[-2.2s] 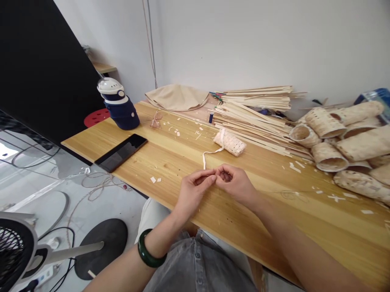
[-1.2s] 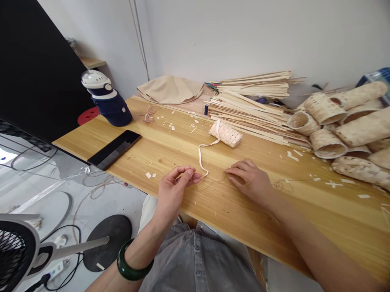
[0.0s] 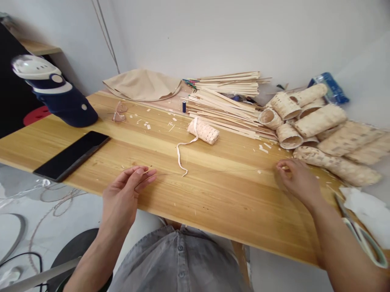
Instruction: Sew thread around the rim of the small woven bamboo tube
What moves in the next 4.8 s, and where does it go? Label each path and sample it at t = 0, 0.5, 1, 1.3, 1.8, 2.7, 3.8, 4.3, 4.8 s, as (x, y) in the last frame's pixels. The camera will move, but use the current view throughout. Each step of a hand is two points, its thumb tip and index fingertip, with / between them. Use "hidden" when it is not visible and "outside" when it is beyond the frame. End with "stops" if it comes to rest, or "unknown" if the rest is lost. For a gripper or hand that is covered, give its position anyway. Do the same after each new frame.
thin brown thread with needle: (216, 177) (218, 176) (217, 177) (217, 177) (221, 175) (221, 181) (227, 174) (225, 164) (217, 165)
left hand: (146, 168)/(143, 171) (147, 169)/(143, 173) (146, 170)/(143, 173) (145, 170)/(142, 173) (147, 171)/(143, 173) (148, 170)/(143, 173) (141, 168)/(137, 170) (129, 151)/(128, 155) (127, 151)/(126, 151)
right hand: (278, 167)/(277, 170) (286, 171)/(285, 173) (262, 172)/(261, 174) (269, 170)/(270, 174) (293, 174)/(294, 176) (299, 176)/(298, 178) (299, 176)/(309, 183) (296, 172)/(303, 177) (282, 167)/(290, 170)

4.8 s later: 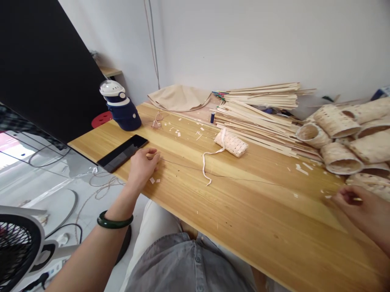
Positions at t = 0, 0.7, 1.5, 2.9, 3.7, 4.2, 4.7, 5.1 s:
thin brown thread with needle: (244, 180) (215, 175) (213, 170) (202, 168) stops
left hand: (162, 154)/(160, 154) (271, 182)/(273, 174) (267, 173)/(260, 177) (272, 190)/(271, 193) (272, 186)/(269, 190) (274, 189)/(272, 193) (271, 185)/(270, 190) (274, 185)/(270, 190)
right hand: (330, 196)/(342, 201) (282, 185)/(282, 188) (308, 188)/(306, 192) (275, 188)/(273, 191) (280, 185)/(274, 185) (276, 184)/(275, 188) (279, 182)/(273, 187) (275, 184)/(270, 187)

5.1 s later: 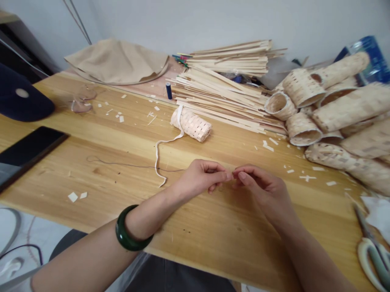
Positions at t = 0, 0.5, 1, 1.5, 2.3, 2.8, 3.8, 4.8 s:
thin brown thread with needle: (148, 167) (148, 167) (148, 167) (227, 170) (219, 159) (217, 154) (178, 155) (177, 154)
left hand: (236, 175)/(233, 181) (235, 175)/(232, 182) (234, 181)/(230, 186) (227, 176)/(223, 180) (102, 169)/(110, 171) (103, 147)/(117, 146) (239, 173)/(237, 180) (231, 179)/(227, 185)
right hand: (238, 174)/(234, 176) (241, 174)/(238, 166) (236, 180)/(230, 179) (273, 159)/(273, 162) (306, 160)/(311, 158) (292, 151)/(296, 156) (240, 176)/(237, 179) (238, 178)/(235, 179)

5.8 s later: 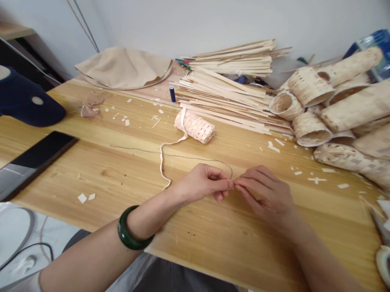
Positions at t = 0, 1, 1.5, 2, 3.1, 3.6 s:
left hand: (241, 188)/(231, 192) (241, 187)/(242, 192) (234, 179)/(233, 185) (236, 181)/(235, 186) (227, 179)/(228, 184) (225, 179)/(225, 185)
right hand: (238, 183)/(233, 186) (242, 181)/(239, 185) (238, 179)/(237, 185) (240, 180)/(243, 189) (238, 180)/(241, 186) (239, 179)/(244, 185)

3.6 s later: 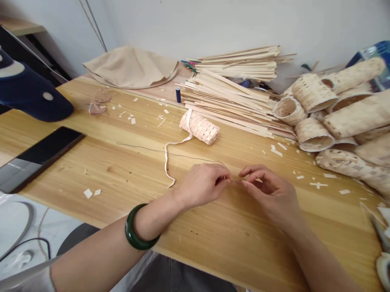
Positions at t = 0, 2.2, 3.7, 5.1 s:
small woven bamboo tube with white trim: (200, 127) (200, 127) (190, 149) outside
thin brown thread with needle: (182, 156) hidden hidden (207, 237)
left hand: (228, 180)/(227, 186) (139, 214)/(154, 200) (178, 136)/(183, 132) outside

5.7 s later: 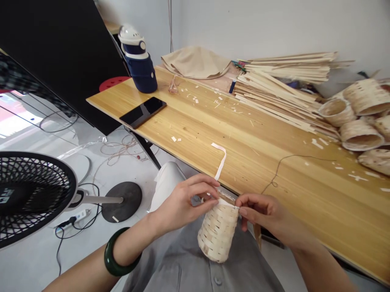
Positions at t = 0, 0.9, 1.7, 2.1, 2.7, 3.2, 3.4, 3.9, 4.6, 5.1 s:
left hand: (218, 201)/(221, 201) (220, 207)/(217, 208) (223, 191)/(215, 197) (227, 201)/(217, 199) (225, 200)/(216, 198) (222, 197)/(232, 196) (220, 197)/(230, 203) (227, 204)/(226, 210) (226, 209)/(226, 208) (225, 207)/(225, 207)
right hand: (237, 209)/(236, 215) (237, 210)/(236, 216) (233, 207)/(232, 214) (234, 208)/(233, 216) (234, 207)/(233, 215) (234, 207)/(233, 213) (234, 206)/(232, 214) (233, 209)/(232, 216) (232, 209)/(230, 216) (247, 198)/(242, 199)

